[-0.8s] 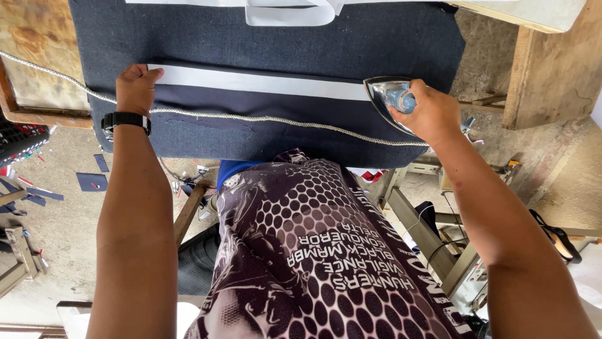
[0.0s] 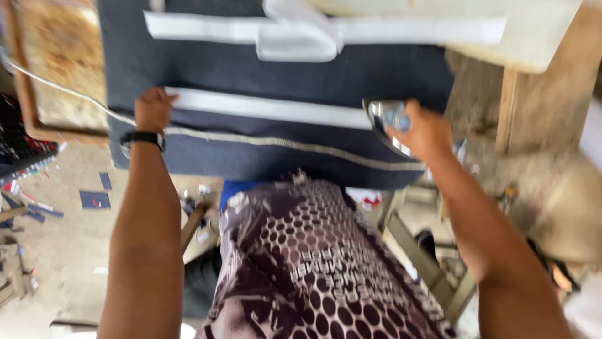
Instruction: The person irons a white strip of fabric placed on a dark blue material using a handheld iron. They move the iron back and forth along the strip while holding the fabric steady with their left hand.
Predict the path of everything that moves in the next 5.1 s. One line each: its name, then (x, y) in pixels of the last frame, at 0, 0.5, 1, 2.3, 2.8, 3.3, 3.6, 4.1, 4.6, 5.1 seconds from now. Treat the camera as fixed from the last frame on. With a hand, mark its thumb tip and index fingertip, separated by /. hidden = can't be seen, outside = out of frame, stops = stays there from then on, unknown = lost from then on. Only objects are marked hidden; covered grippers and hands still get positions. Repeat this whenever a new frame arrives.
metal clothes iron with blue handle: (401, 124) (390, 135) (365, 129) (265, 118) (231, 115) (211, 113) (192, 109) (190, 108) (292, 120) (312, 120)
left hand: (177, 96)/(169, 102) (180, 92)/(177, 93) (168, 94)/(169, 91) (172, 112)/(171, 114) (156, 126)/(157, 129) (154, 131)/(157, 133) (155, 134)/(157, 136) (157, 129)/(146, 116) (211, 128)/(194, 94) (217, 124)/(196, 93)
right hand: (385, 129)/(410, 115) (377, 137)/(397, 123) (353, 136)/(371, 115) (254, 127)/(267, 103) (217, 124)/(235, 99) (196, 123)/(213, 99) (175, 121)/(192, 96) (171, 122)/(181, 100) (272, 130)/(290, 110) (289, 129)/(307, 112)

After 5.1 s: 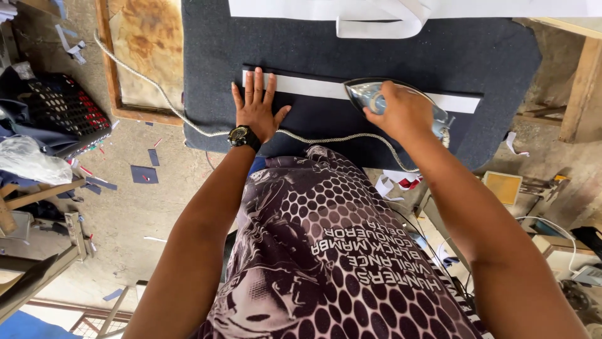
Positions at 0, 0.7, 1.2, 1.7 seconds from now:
metal clothes iron with blue handle: (391, 103) (450, 115) (478, 125) (482, 125)
left hand: (290, 106)/(271, 74) (258, 76)/(247, 72) (261, 85)/(245, 89) (263, 84)/(260, 85)
right hand: (366, 112)/(388, 94) (431, 121)/(453, 108) (462, 130)/(489, 120) (466, 130)/(493, 120)

